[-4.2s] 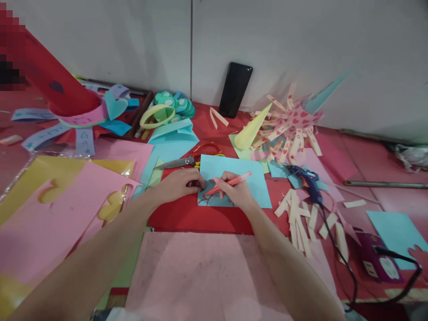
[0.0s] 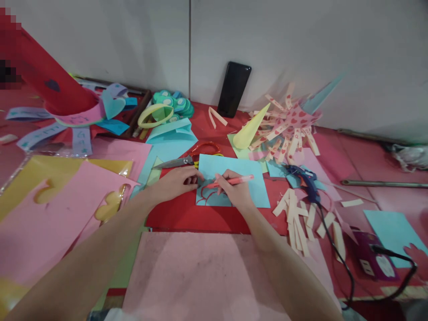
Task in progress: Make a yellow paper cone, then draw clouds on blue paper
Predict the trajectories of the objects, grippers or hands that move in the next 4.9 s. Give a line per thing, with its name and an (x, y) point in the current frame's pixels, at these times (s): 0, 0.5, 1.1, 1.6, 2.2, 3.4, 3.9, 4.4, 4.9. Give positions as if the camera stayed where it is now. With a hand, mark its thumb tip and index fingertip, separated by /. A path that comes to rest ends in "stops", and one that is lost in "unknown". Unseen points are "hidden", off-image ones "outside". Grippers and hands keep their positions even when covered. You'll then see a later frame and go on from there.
red marker pen: (230, 182) (234, 181) (237, 181) (239, 181) (239, 181) (240, 181) (242, 178) (241, 181) (238, 182)
right hand: (216, 174)/(221, 187) (219, 173)/(223, 186) (223, 172)/(228, 186) (226, 173)/(231, 186) (225, 173)/(229, 186) (227, 175)/(235, 186) (231, 167)/(234, 182) (223, 171)/(228, 185) (221, 175)/(229, 186)

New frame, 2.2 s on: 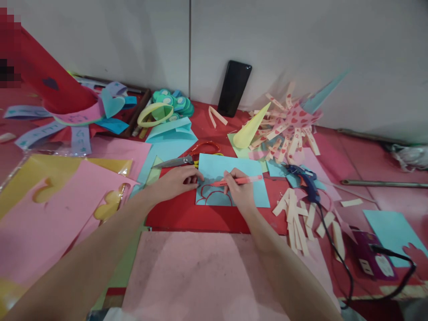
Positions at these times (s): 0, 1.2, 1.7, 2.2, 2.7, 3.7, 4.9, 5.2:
left hand: (197, 183)/(201, 183) (198, 183)/(201, 183) (198, 183)/(201, 182) (198, 184)/(201, 182) (198, 184)/(201, 183) (225, 107)/(212, 108) (225, 109)/(218, 99) (226, 110)/(220, 102)

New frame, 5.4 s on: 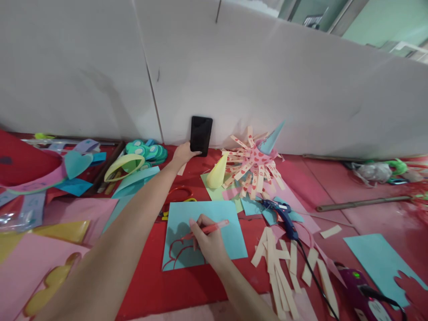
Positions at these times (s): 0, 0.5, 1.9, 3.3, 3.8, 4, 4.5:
left hand: (201, 152)/(194, 145) (201, 152)/(194, 143) (180, 224)/(183, 225) (181, 228)/(180, 229) stops
right hand: (192, 220)/(198, 234) (192, 219)/(199, 233) (198, 223)/(202, 236) (195, 227)/(205, 240) stops

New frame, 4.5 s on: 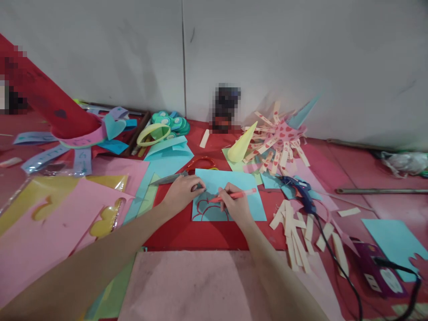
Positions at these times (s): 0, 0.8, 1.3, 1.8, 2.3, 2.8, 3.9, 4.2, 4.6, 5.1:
red marker pen: (233, 195) (233, 196) (233, 197) (237, 197) (233, 198) (235, 198) (241, 199) (241, 199) (243, 193) (241, 193)
right hand: (219, 188)/(225, 200) (220, 187)/(227, 200) (220, 187)/(225, 200) (225, 186)/(229, 200) (220, 188)/(225, 202) (223, 187)/(227, 200) (228, 187)/(232, 201) (229, 186)/(233, 201) stops

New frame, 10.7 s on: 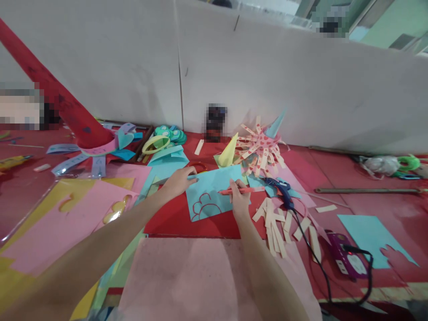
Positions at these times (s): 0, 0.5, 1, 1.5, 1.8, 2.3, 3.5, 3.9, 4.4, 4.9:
red marker pen: (242, 191) (233, 191) (226, 194) (221, 195) (221, 195) (222, 195) (227, 193) stops
light blue drawing paper: (217, 191) (209, 193) stops
left hand: (196, 179)/(196, 179) (189, 183)/(189, 181) (197, 188)/(199, 188) stops
right hand: (231, 179)/(233, 192) (222, 182)/(220, 194) (214, 185)/(218, 196) (208, 188)/(214, 199) (209, 189)/(214, 199) (210, 189)/(215, 199) (214, 185)/(220, 197) stops

